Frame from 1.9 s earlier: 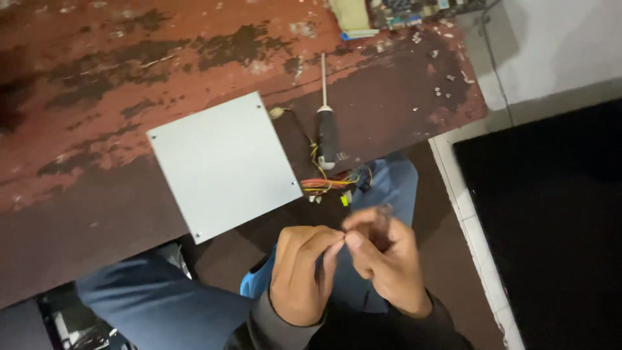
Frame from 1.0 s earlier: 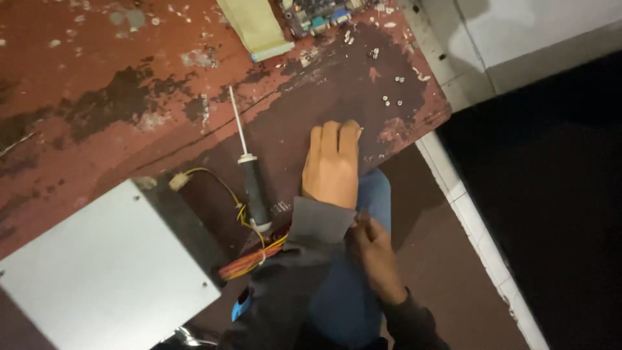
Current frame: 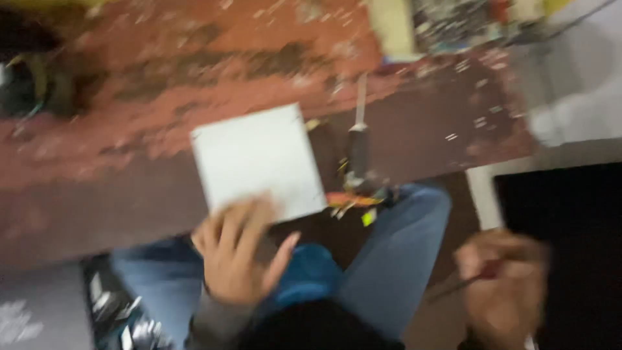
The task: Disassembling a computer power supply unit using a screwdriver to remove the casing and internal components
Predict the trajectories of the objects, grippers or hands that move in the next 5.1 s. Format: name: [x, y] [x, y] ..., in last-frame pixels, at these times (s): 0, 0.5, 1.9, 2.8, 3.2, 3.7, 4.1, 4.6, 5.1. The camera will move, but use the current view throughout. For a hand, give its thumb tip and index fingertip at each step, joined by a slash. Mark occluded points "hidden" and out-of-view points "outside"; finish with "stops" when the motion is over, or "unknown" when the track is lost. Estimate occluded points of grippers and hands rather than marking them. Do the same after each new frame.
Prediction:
grey metal power supply cover: [258, 163] [258, 163] [204, 180] [190, 177] [216, 168] [216, 174] [214, 173] [209, 167] [206, 165]
power supply base with circuit board and wires: [264, 169] [264, 169] [221, 184] [232, 174] [237, 171] [243, 172] [218, 179] [227, 172] [220, 172]
screwdriver with clear red handle: [481, 274] [369, 153] [317, 141] stops
left hand: [298, 235]/[282, 205] [230, 228]/[201, 207] [198, 248]/[131, 143] [219, 237]/[143, 138] [216, 233]/[149, 135] [215, 236]/[155, 132] [181, 290]/[114, 123] [258, 235]/[278, 123] [263, 225]/[257, 144]
right hand: [493, 265]/[490, 259] [378, 173]/[383, 171] [216, 252]/[142, 147] [219, 246]/[120, 163] [260, 241]/[172, 144] [247, 234]/[176, 150] [271, 246]/[266, 132] [263, 228]/[265, 121] [264, 225]/[269, 190]

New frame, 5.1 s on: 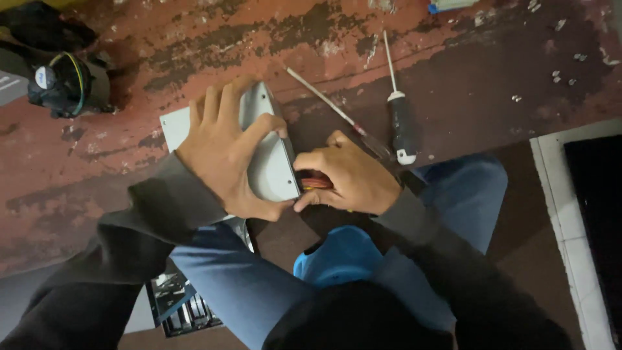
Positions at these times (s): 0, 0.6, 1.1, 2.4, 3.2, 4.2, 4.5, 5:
grey metal power supply cover: [233, 154] [224, 149] [239, 161] [250, 163] [242, 160] [248, 160] [250, 160] [257, 168]
power supply base with circuit board and wires: [248, 159] [239, 155] [263, 164] [267, 165] [253, 165] [259, 166] [256, 165] [263, 173]
left hand: [294, 212]/[282, 127] [300, 206]/[269, 117] [289, 231]/[291, 145] [309, 128]/[244, 92] [299, 103]/[278, 117] [215, 148]/[198, 148] [304, 175]/[199, 127] [313, 193]/[215, 129]
right hand: [296, 212]/[300, 175] [295, 193]/[291, 159] [300, 234]/[291, 100] [303, 229]/[301, 99] [296, 222]/[285, 93] [303, 221]/[301, 102] [356, 159]/[364, 127] [360, 149]/[363, 133]

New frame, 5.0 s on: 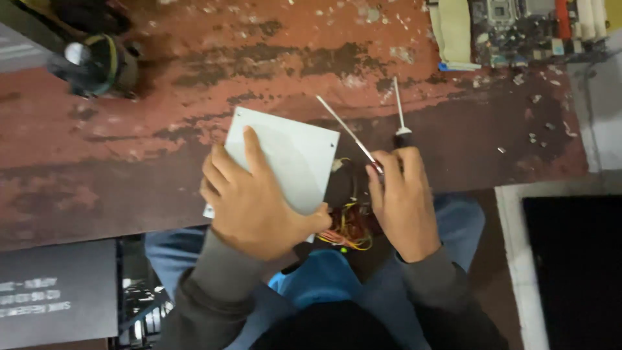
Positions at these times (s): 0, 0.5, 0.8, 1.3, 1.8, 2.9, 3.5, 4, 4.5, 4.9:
black-handled screwdriver: [404, 137] [418, 134] [407, 184] [407, 183] [409, 184] [389, 203] [369, 207] [362, 161] [376, 158] [373, 159]
left hand: [320, 204]/[244, 130] [330, 179]/[244, 130] [329, 180]/[246, 129] [327, 181]/[245, 130] [326, 184]/[247, 130] [329, 193]/[267, 136] [335, 192]/[270, 136] [332, 194]/[270, 137] [330, 197]/[269, 136] [328, 197]/[270, 135]
right hand: [369, 171]/[373, 157] [415, 158]/[425, 138] [415, 195]/[411, 176] [414, 197]/[413, 175] [419, 198]/[416, 176] [388, 228]/[395, 200] [363, 228]/[373, 212] [367, 182]/[369, 150] [378, 179]/[376, 147] [373, 176]/[377, 150]

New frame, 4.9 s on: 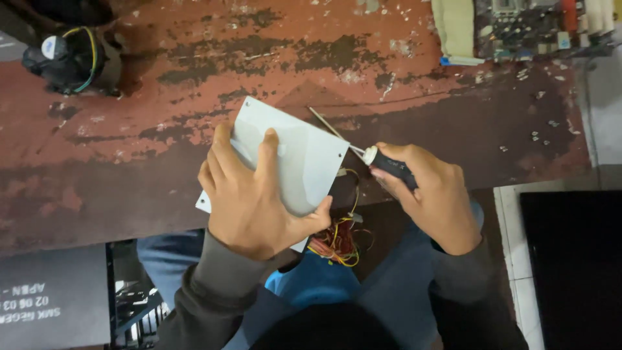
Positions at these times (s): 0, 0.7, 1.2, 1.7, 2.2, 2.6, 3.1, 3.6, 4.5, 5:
grey metal power supply cover: [275, 174] [273, 178] [272, 176] [273, 180] [268, 178] [259, 184] [247, 192] [269, 185] [256, 182] [140, 124]
power supply base with circuit board and wires: [279, 180] [280, 182] [280, 180] [285, 179] [283, 176] [282, 178] [276, 183] [282, 180] [298, 194] [278, 180]
black-handled screwdriver: [376, 158] [383, 155] [382, 155] [374, 244] [357, 253] [318, 257] [390, 285] [418, 152] [403, 152] [403, 152]
left hand: [330, 200]/[269, 135] [330, 213]/[276, 139] [333, 200]/[271, 136] [311, 251]/[287, 142] [299, 245]/[297, 158] [324, 257]/[296, 156] [324, 253]/[283, 162] [323, 231]/[244, 163] [309, 231]/[220, 180] [84, 230]/[97, 175]
right hand: [377, 177]/[381, 150] [398, 174]/[392, 144] [399, 174]/[400, 143] [375, 260]/[382, 234] [365, 268]/[362, 242] [333, 284]/[326, 250] [407, 299]/[400, 261] [425, 180]/[426, 151] [307, 236]/[329, 169] [300, 241]/[324, 173]

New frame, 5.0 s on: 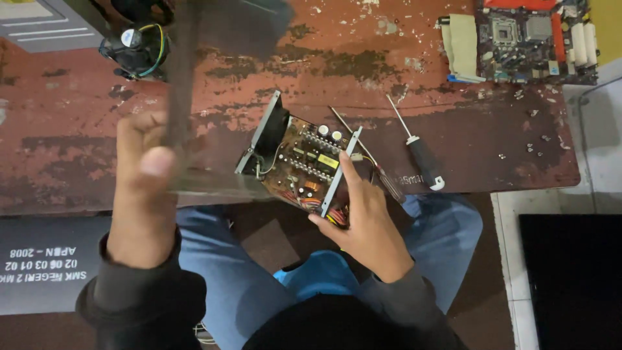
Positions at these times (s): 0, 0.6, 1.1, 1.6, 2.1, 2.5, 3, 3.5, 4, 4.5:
grey metal power supply cover: [214, 87] [349, 54] [364, 32] [337, 20] stops
power supply base with circuit board and wires: [303, 160] [308, 167] [306, 161] [308, 155] [294, 177] [271, 173] [223, 144] [251, 128] [261, 128] [269, 130]
left hand: [166, 160]/[169, 129] [246, 172]/[287, 130] [264, 186]/[249, 147] [263, 184]/[249, 150] [258, 219]/[230, 184] [276, 230]/[222, 193] [276, 199]/[246, 180] [292, 184]/[266, 157] [246, 182]/[231, 159] [254, 187]/[238, 163]
right hand: [316, 218]/[342, 158] [405, 153]/[392, 159] [412, 39]/[413, 44] [387, 108]/[402, 76] [325, 233]/[345, 182] [348, 178]/[274, 150] [262, 64]/[202, 88] [305, 80]/[287, 67] [371, 207]/[378, 188] [406, 166]/[420, 145]

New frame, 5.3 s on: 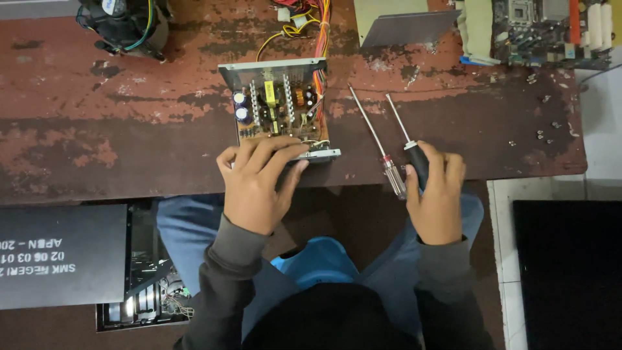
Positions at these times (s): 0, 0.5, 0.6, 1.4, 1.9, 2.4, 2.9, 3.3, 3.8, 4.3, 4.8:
screwdriver with clear red handle: [380, 148] [374, 151] [373, 158] [389, 181] [393, 228] [396, 149] [366, 143] [371, 139] [376, 127] [273, 95] [215, 97]
left hand: [305, 163]/[306, 150] [308, 161]/[305, 149] [306, 164]/[304, 151] [313, 162]/[303, 148] stops
right hand: [411, 169]/[421, 146] [379, 178]/[385, 163] [390, 180]/[394, 165] [438, 221]/[433, 216] [430, 236]/[429, 223] [452, 151]/[456, 122] [431, 133]/[437, 119] [434, 121]/[443, 111] [448, 127]/[405, 118] [277, 81]/[299, 66] [266, 70]/[321, 68]

